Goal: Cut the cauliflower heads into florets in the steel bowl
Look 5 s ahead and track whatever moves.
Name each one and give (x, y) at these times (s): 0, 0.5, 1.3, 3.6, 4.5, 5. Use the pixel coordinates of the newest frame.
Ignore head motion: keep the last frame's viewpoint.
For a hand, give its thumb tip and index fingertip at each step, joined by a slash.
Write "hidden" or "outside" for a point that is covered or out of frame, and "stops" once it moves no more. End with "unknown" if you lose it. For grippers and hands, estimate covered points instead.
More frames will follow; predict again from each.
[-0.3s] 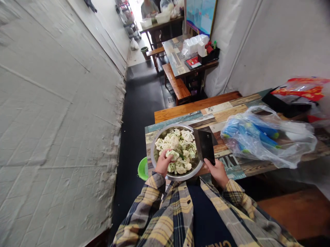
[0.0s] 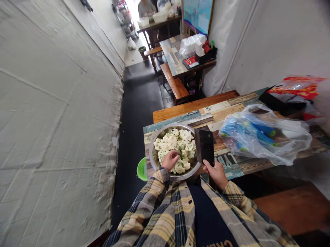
dark steel cleaver: (205, 147) (199, 150) (190, 157) (199, 162) (193, 152) (191, 152)
right hand: (204, 160)/(205, 168) (200, 163)/(202, 171) (197, 169)/(196, 173) (206, 170)/(201, 165) (197, 164)/(199, 172) (195, 164)/(196, 170)

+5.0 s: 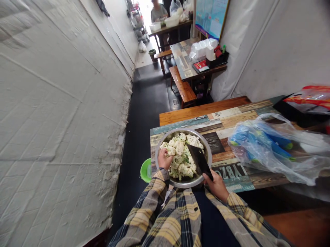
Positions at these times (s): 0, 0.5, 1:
cauliflower chunk with green stem: (168, 149) (168, 160) (169, 164)
left hand: (173, 156)/(168, 154) (163, 159)/(170, 154) (166, 158)/(175, 159)

